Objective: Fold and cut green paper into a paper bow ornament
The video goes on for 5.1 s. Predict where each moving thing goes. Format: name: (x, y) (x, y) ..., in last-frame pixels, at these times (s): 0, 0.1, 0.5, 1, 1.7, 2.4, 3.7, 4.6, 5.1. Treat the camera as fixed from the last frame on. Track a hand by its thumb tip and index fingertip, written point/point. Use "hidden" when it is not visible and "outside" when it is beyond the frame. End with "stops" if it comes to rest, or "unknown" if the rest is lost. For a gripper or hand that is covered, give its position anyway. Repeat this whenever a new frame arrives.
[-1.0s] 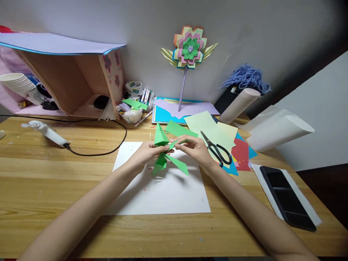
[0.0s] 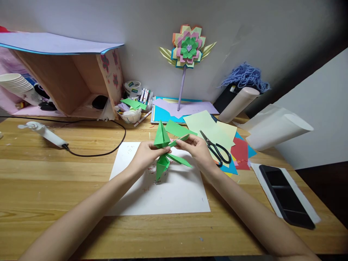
left hand: (174, 149)/(171, 150) (174, 149)/(171, 150) (174, 149)/(171, 150) (172, 148)/(170, 151) (172, 149)/(170, 152) (173, 149)/(170, 153) (172, 153)/(172, 155) (173, 156)/(171, 157) (171, 154)/(168, 157)
right hand: (177, 142)/(178, 143) (178, 141)/(180, 143) (178, 141)/(187, 145) (173, 148)/(179, 140) (177, 141)/(178, 144) (177, 148)/(175, 142) (178, 146)/(178, 142) (176, 153)/(177, 146) (185, 149)/(180, 143)

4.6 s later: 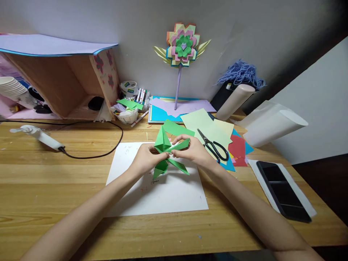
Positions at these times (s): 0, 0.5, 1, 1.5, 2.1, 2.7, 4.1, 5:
folded green paper bow: (165, 152) (163, 151) (164, 156) (161, 154) (160, 151) (159, 152) (139, 126) (151, 137)
black scissors: (212, 146) (212, 146) (212, 146) (212, 146) (212, 146) (212, 146) (176, 162) (173, 163)
left hand: (170, 155)/(168, 156) (167, 154)/(165, 157) (169, 155)/(168, 159) (169, 156)/(166, 160) (166, 150)/(169, 154) (165, 151)/(163, 157) (146, 126)/(144, 129) (157, 135)/(154, 138)
right hand: (172, 153)/(174, 145) (181, 148)/(176, 142) (178, 148)/(177, 149) (173, 152)/(174, 156) (173, 151)/(175, 155) (170, 152)/(172, 157) (178, 163)/(174, 169) (177, 162)/(172, 171)

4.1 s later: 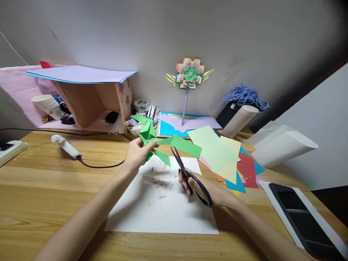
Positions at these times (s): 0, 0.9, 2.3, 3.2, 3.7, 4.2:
folded green paper bow: (152, 141) (162, 151) (161, 150) (175, 181) (181, 162) (168, 166)
black scissors: (187, 176) (185, 177) (185, 175) (209, 165) (217, 162) hidden
left hand: (158, 141)/(156, 143) (168, 150)/(165, 152) (166, 150)/(164, 152) (173, 178)/(180, 176) (171, 156)/(174, 168) (180, 169)/(177, 172)
right hand: (187, 178)/(183, 184) (186, 177)/(180, 186) (185, 181)/(181, 183) (191, 174)/(196, 169) (196, 164)/(205, 164) unknown

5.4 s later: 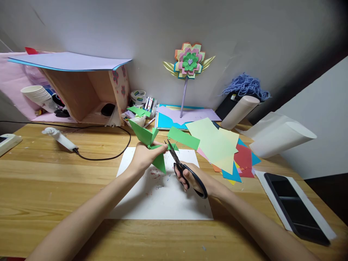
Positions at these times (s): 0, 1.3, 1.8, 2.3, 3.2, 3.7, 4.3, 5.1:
folded green paper bow: (153, 145) (154, 146) (154, 146) (143, 135) (160, 150) (161, 152) (161, 152) (167, 158)
black scissors: (183, 168) (183, 168) (183, 169) (194, 163) (198, 149) (200, 149) (206, 141) (199, 146)
small green paper scrap: hidden hidden hidden hidden hidden (181, 158) (195, 145) hidden
left hand: (170, 145)/(166, 148) (168, 145)/(165, 151) (169, 146)/(166, 152) (159, 135)/(156, 140) (179, 157)/(174, 161) (180, 157)/(176, 161) (177, 157)/(173, 161) (180, 163)/(178, 166)
right hand: (184, 171)/(179, 177) (183, 177)/(180, 177) (184, 177)/(179, 178) (200, 163)/(190, 172) (180, 156)/(186, 157) (181, 157)/(191, 154) (195, 145)/(199, 145) (183, 155)/(193, 154)

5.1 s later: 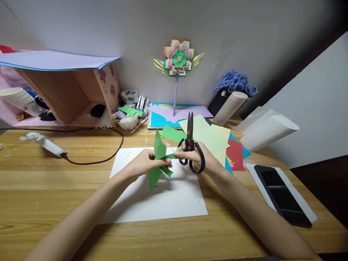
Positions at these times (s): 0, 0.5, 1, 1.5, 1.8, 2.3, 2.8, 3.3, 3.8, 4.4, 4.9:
folded green paper bow: (159, 158) (161, 155) (156, 185) (153, 176) (152, 172) (156, 142) (148, 148) (128, 136) (138, 141) stops
black scissors: (190, 144) (191, 142) (187, 182) (184, 149) (180, 153) (190, 144) (185, 147) (171, 171) (172, 168) stops
left hand: (172, 162)/(171, 165) (171, 167)/(171, 162) (168, 167)/(167, 177) (163, 169)/(157, 175) (159, 167)/(155, 171) (154, 139)/(155, 144) (163, 151)/(163, 151) (149, 136)/(147, 136) (158, 145)/(156, 146) stops
right hand: (175, 154)/(184, 152) (177, 154)/(187, 148) (174, 170)/(175, 174) (169, 158)/(178, 156) (167, 164)/(175, 161) (176, 148)/(184, 148) (172, 148)/(177, 151) (167, 168)/(167, 182) (169, 165)/(166, 177) (168, 169)/(172, 176) (166, 170)/(172, 176)

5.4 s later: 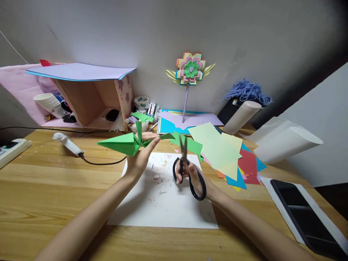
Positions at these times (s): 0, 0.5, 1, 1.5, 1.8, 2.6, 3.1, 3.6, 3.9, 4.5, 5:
folded green paper bow: (135, 143) (165, 180) (170, 154) (163, 158) (151, 146) (157, 151) (157, 151) (156, 150) (156, 151) (151, 144) (164, 159)
black scissors: (185, 167) (198, 155) (206, 150) (199, 152) (190, 167) (187, 172) (184, 171) (184, 170) (184, 170) (184, 167) (196, 154)
left hand: (158, 138)/(158, 136) (173, 165)/(181, 163) (162, 137)/(175, 151) (174, 156)/(171, 160) (162, 143)/(159, 145) (169, 150)/(166, 154) (168, 149)/(165, 152) (168, 148)/(165, 152) (168, 148)/(164, 152) (161, 140)/(159, 143) (175, 159)/(172, 162)
right hand: (191, 161)/(179, 172) (184, 160)/(187, 157) (189, 150)/(198, 149) (184, 152)/(187, 155) (189, 166)/(183, 175) (185, 169)/(183, 183) (184, 171)/(183, 181) (183, 173)/(184, 180) (183, 174)/(183, 179) (184, 161)/(179, 175) (180, 159)/(188, 158)

